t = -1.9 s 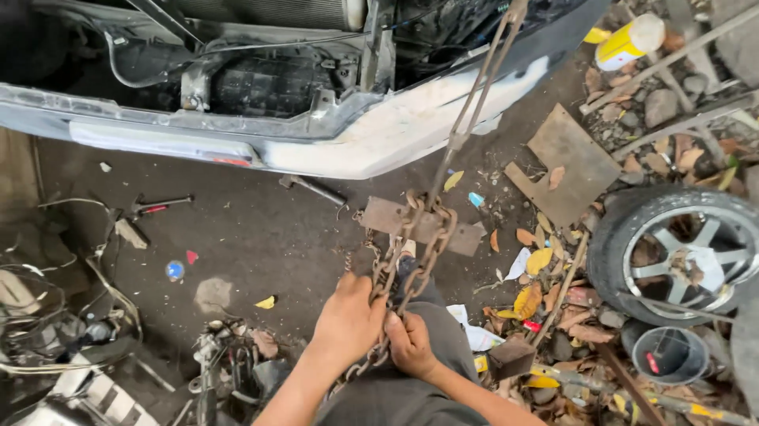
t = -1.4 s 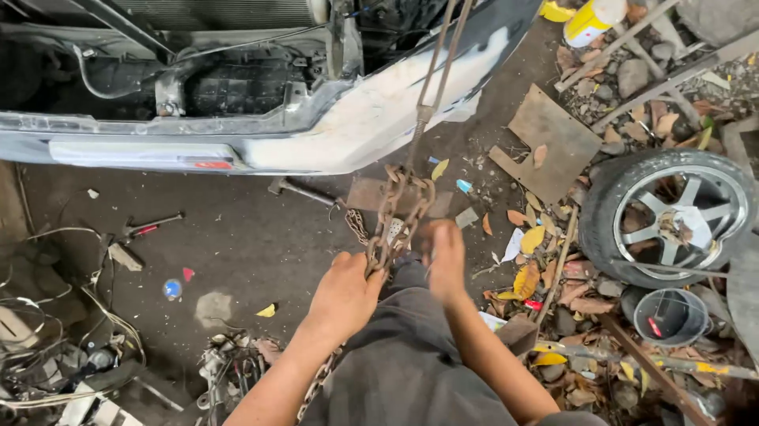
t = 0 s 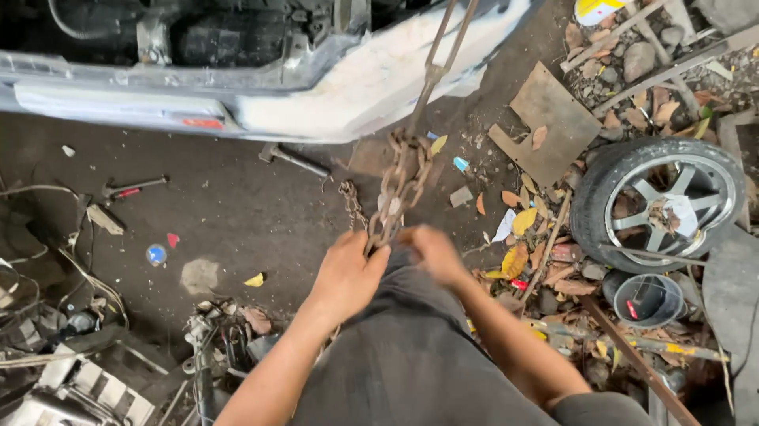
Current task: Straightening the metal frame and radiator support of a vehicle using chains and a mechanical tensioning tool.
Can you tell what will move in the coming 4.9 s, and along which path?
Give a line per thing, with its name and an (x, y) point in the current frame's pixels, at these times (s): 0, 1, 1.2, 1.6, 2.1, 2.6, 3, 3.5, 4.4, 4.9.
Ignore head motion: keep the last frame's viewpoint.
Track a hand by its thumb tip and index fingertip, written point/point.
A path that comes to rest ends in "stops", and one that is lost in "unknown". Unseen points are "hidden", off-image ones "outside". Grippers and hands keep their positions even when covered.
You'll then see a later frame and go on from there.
rusty metal chain: (389, 213) (373, 244) (367, 243) (372, 245) (371, 277) (367, 274) (380, 286) (390, 273) (394, 253) (414, 226)
left hand: (383, 250)/(369, 248) (342, 247)/(354, 257) (340, 265)/(357, 264) (362, 296)/(351, 294) (352, 343)/(338, 342) (346, 330)/(338, 332) (379, 355)/(355, 323) (374, 360)/(363, 337) (390, 302)/(356, 281) (375, 218)/(376, 216)
right hand: (411, 234)/(401, 239) (364, 262)/(367, 267) (353, 264)/(359, 270) (365, 271)/(380, 279) (392, 261)/(380, 264) (386, 275)/(375, 290) (389, 277)/(385, 286) (453, 199)/(407, 209) (419, 178)/(424, 188) (421, 180)/(424, 193)

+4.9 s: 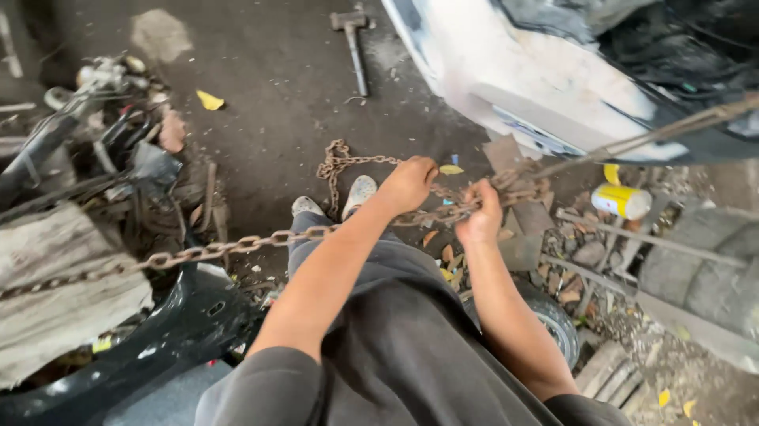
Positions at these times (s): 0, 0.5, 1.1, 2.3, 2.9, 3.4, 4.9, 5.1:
rusty metal chain: (448, 208) (459, 202) (467, 208) (526, 183) (508, 182) (461, 184) stops
rusty flat metal plate: (518, 183) (518, 183) (518, 183) (518, 183) (508, 163) (494, 170) stops
left hand: (434, 172)/(433, 172) (464, 176)/(438, 189) (465, 222)/(446, 217) (489, 213)/(478, 198) (476, 208)/(467, 192) (451, 213)/(443, 176) (440, 212)/(433, 188) (449, 191)/(426, 191)
right hand: (488, 185)/(478, 195) (482, 186)/(472, 188) (469, 219)/(452, 222) (535, 215)/(546, 197) (510, 198)/(525, 182) (491, 211)/(514, 205) (465, 199)/(468, 195) (465, 203)/(460, 194)

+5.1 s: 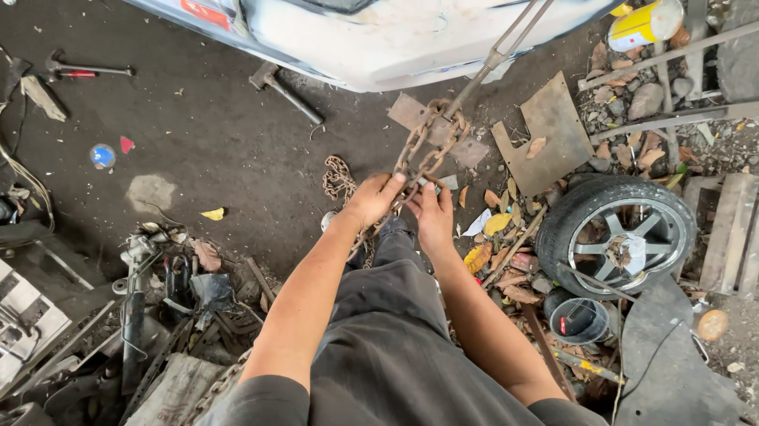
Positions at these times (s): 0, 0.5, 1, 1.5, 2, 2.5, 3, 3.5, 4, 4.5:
rusty metal chain: (415, 166) (416, 169) (413, 164) (406, 198) (418, 174) (415, 166) (417, 167) (419, 168) (433, 150) (432, 152)
small steel bolt: (427, 183) (419, 192) (405, 176) (406, 183) hidden hidden hidden hidden hidden hidden
left hand: (408, 185)/(394, 194) (396, 171)/(400, 185) (406, 188)/(400, 191) (362, 172)/(369, 170) (396, 173)/(395, 160) (402, 174)/(393, 166) (397, 171)/(396, 162) (390, 141)/(415, 159) (425, 146)/(411, 165) (439, 156)/(424, 170)
right hand: (431, 184)/(424, 176) (428, 181)/(417, 181) (417, 155)/(404, 169) (418, 167)/(412, 172) (424, 172)/(414, 174) (417, 166)/(409, 170) (418, 166)/(409, 167) (421, 165)/(410, 168) (436, 163)/(408, 163) (433, 163)/(405, 176)

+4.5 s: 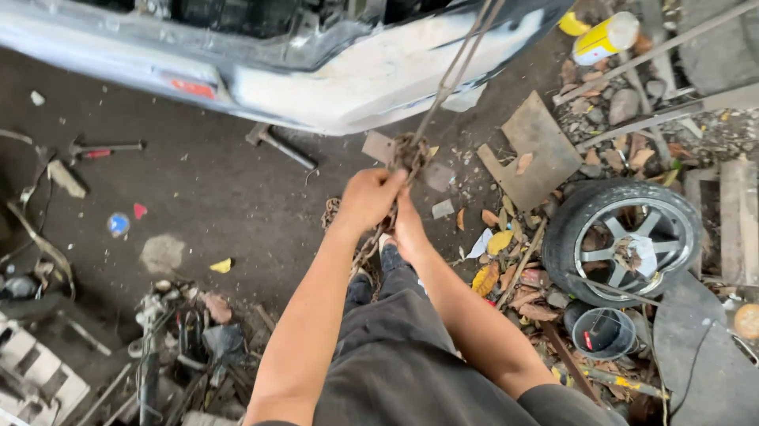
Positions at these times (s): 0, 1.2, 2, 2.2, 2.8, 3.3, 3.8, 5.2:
rusty metal chain: (401, 178) (391, 200) (404, 193) (404, 187) (413, 185) (403, 201) (421, 205) (421, 201)
long steel turnbuckle: (468, 45) (468, 45) (468, 45) (468, 45) (468, 45) (468, 45) (468, 45) (493, 42)
rusty flat metal plate: (408, 161) (408, 161) (408, 161) (408, 161) (409, 182) (414, 178) (428, 176) (429, 175)
left hand: (403, 180)/(394, 194) (365, 167)/(376, 183) (407, 187)/(422, 194) (407, 189)/(416, 195) (416, 163)/(419, 196) (381, 145)/(403, 171) (408, 163)/(402, 167) (403, 158)/(416, 172)
right hand: (405, 188)/(382, 203) (407, 187)/(381, 195) (402, 217)/(417, 213) (466, 165)/(466, 180) (420, 157)/(407, 171) (427, 170)/(417, 184) (486, 96)/(459, 84) outside

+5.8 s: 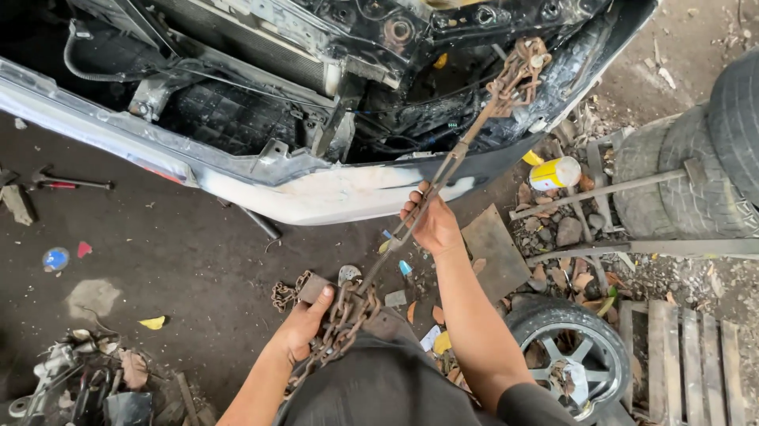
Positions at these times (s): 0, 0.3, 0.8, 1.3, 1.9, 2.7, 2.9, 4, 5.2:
rusty metal chain: (338, 325) (339, 325) (334, 322) (339, 322) (336, 317) (346, 289) (348, 292) (327, 303) (321, 290)
long steel turnbuckle: (432, 193) (426, 192) (426, 195) (427, 191) (431, 187) (442, 158) (431, 172) (421, 185) (414, 182)
rusty flat metal plate: (350, 310) (351, 305) (349, 305) (347, 305) (343, 297) (345, 276) (349, 282) (340, 283) (333, 292)
left hand: (327, 284)/(337, 294) (327, 284)/(337, 292) (325, 282)/(337, 294) (327, 283)/(336, 294) (328, 275)/(331, 280) (338, 250)/(347, 246) (341, 255)/(343, 251) (321, 258)/(330, 263) (328, 249)/(323, 256)
right hand: (434, 189)/(423, 188) (424, 192)/(429, 198) (418, 192)/(424, 197) (423, 196)/(421, 185) (428, 184)/(422, 181) (456, 142)/(453, 143) (448, 142)/(446, 141) (428, 191)/(410, 170) (414, 179)/(413, 181)

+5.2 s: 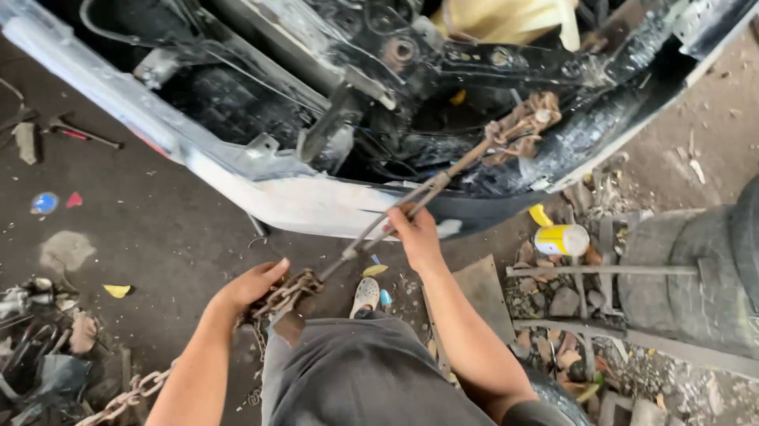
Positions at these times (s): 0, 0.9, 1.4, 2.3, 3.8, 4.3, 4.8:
rusty metal chain: (273, 304) (267, 304) (268, 316) (265, 298) (256, 289) (264, 299) (262, 295)
long steel turnbuckle: (397, 217) (398, 209) (401, 215) (392, 212) stops
rusty flat metal plate: (282, 310) (289, 279) (297, 294) (288, 287) (275, 284) (272, 289) (282, 282)
left hand: (290, 264)/(288, 268) (283, 275)/(238, 266) (272, 249)/(277, 262) (274, 252)/(280, 268) (265, 250)/(264, 265) (263, 269)/(251, 267) (272, 252)/(267, 259)
right hand: (396, 213)/(396, 215) (412, 204)/(408, 188) (426, 208)/(415, 178) (429, 201)/(416, 177) (417, 186)/(411, 182) (421, 171)/(413, 190) (403, 210)/(417, 200)

